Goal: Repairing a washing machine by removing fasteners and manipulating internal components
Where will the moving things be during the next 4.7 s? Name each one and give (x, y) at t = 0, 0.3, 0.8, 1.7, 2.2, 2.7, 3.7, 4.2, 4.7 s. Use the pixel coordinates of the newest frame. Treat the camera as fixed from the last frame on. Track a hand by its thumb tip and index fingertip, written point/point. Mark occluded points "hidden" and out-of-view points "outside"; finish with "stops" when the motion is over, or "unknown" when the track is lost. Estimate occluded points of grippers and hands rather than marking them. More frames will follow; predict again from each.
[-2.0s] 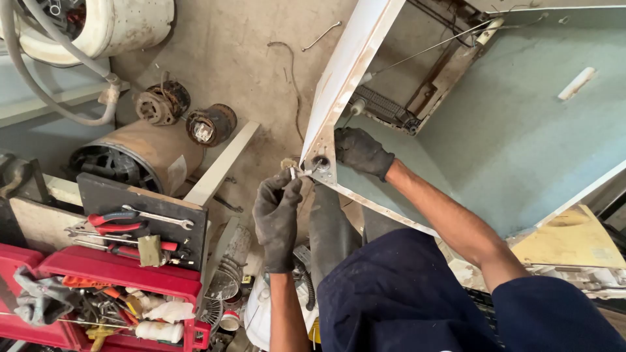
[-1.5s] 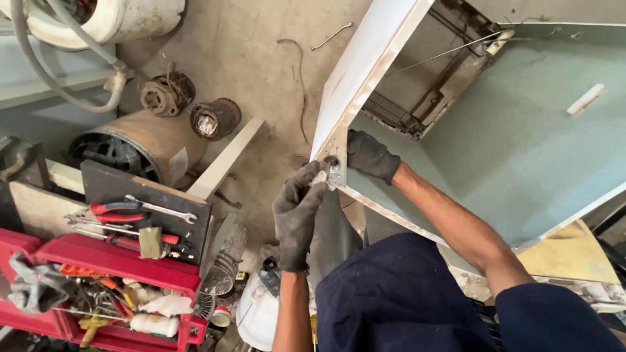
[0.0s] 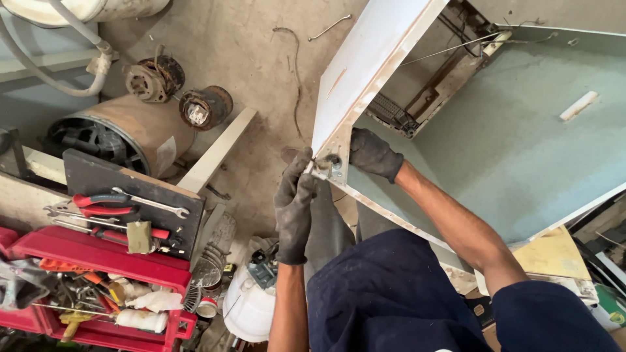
suspension rod with white damper: (328, 162) hidden hidden hidden (342, 146) (337, 152) (328, 166) (326, 166) (354, 137)
left hand: (306, 176)/(304, 152) (318, 171)/(316, 159) (311, 154)/(313, 159) (331, 160)/(316, 165) (310, 168)/(313, 161) (337, 176)/(311, 152) (306, 176)/(308, 173) (311, 171)/(305, 160) (329, 177)/(306, 169)

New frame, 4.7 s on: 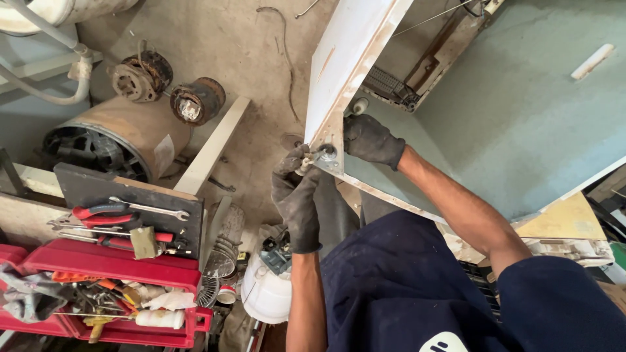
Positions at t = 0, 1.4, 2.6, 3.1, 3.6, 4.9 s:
round plastic suspension cap: (307, 160) (314, 150) (304, 173) (313, 163) (310, 158) (310, 166)
suspension rod with white damper: (347, 122) hidden (355, 132) hidden hidden (363, 145)
left hand: (321, 170)/(296, 164) (325, 171)/(310, 163) (319, 175)/(298, 150) (327, 163)/(301, 148) (327, 162)/(311, 145) (318, 155)/(297, 161)
right hand: (329, 144)/(337, 145) (338, 137)/(350, 145) (330, 148)/(339, 152) (343, 144)/(339, 145) (341, 145)/(348, 150) (334, 147)/(343, 154)

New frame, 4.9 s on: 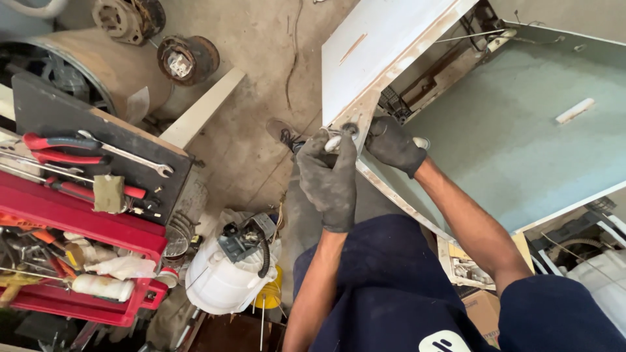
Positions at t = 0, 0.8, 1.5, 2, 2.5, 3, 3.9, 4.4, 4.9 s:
round plastic suspension cap: (333, 143) (317, 163) (312, 151) (315, 149) (343, 148) (329, 146) (328, 143) (328, 148) (321, 147)
suspension rod with white damper: (381, 135) (361, 141) (343, 146) (349, 142) hidden hidden hidden hidden hidden
left hand: (345, 132)/(319, 135) (325, 157)/(327, 147) (309, 144)/(329, 139) (319, 141)/(331, 128) (367, 148)/(345, 119) (350, 148)/(341, 126) (348, 142)/(325, 113) (335, 147)/(326, 134) (334, 149)/(314, 129)
right hand: (353, 131)/(358, 141) (353, 132)/(352, 131) (345, 130)/(346, 133) (346, 126)/(347, 128) (349, 127)/(349, 128) (349, 126)/(350, 125) (352, 125)/(352, 123) (352, 124)/(352, 120) (358, 119)/(357, 114)

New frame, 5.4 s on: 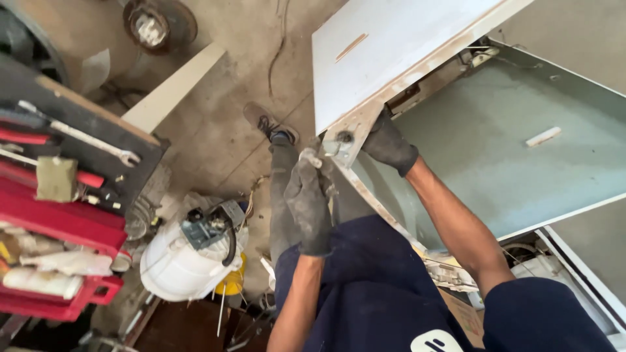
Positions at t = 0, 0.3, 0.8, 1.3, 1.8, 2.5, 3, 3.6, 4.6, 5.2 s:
round plastic suspension cap: (311, 157) (312, 149) (308, 149) (310, 151) (313, 154) (313, 151) (329, 152) (335, 152) (341, 145) (341, 145)
suspension rod with white damper: hidden (336, 153) (342, 149) (343, 146) (347, 147) (347, 139) hidden hidden hidden hidden
left hand: (308, 155)/(322, 165) (309, 147)/(323, 154) (307, 146)/(303, 135) (315, 153)/(296, 137) (316, 160)/(298, 139) (318, 158)/(305, 141) (336, 162)/(316, 135) (347, 152)/(317, 139) (313, 151)/(291, 133) (260, 209)/(253, 197)
right hand: (355, 124)/(355, 117) (358, 123)/(356, 114) (359, 123)/(358, 114) (364, 122)/(363, 112) (366, 125)/(365, 113) (377, 126)/(376, 113) (379, 125)/(379, 110) (373, 127)/(373, 111) (364, 118)/(366, 100) (371, 131)/(372, 111)

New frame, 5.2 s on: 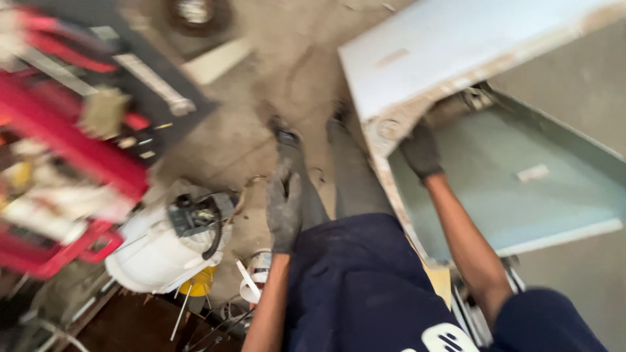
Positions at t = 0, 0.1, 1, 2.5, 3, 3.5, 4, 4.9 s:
suspension rod with white damper: (139, 150) (139, 150) (139, 150) (300, 267) (390, 338) (392, 337) (393, 341) outside
round plastic suspension cap: hidden hidden hidden (95, 315) outside outside outside outside
left hand: (296, 175)/(288, 165) (269, 203)/(263, 195) (5, 284)/(1, 290) (72, 327)/(80, 310) outside/(265, 351) outside outside outside
right hand: (396, 133)/(398, 116) (406, 133)/(410, 117) outside outside outside outside outside outside

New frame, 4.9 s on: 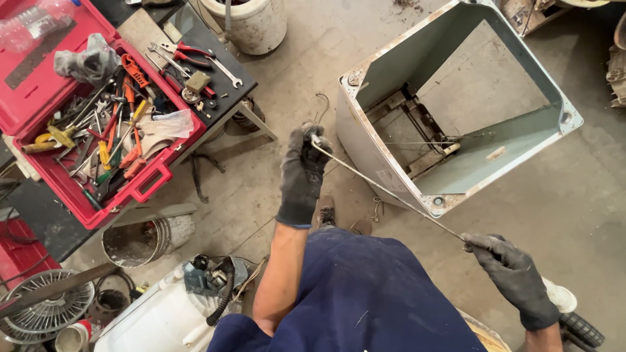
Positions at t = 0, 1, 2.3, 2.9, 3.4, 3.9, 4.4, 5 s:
suspension rod with white damper: (411, 206) (433, 217) (445, 220) (449, 229) (450, 222) (449, 220) (449, 214) (444, 219)
round plastic suspension cap: (315, 140) (313, 148) hidden hidden (325, 156) (326, 162) (324, 156) (321, 148)
left hand: (297, 130)/(312, 124) (321, 129)/(321, 141) (335, 164)/(311, 173) (335, 174)/(333, 173) (313, 145)/(330, 153) (320, 150)/(338, 157) (313, 150)/(328, 138) (305, 148)/(315, 136)
right hand: (475, 253)/(464, 239) (507, 256)/(495, 244) (561, 262)/(536, 247) (566, 268)/(539, 254) (559, 263)/(539, 250) (557, 260)/(536, 246) (549, 254)/(533, 244) (537, 258)/(524, 248)

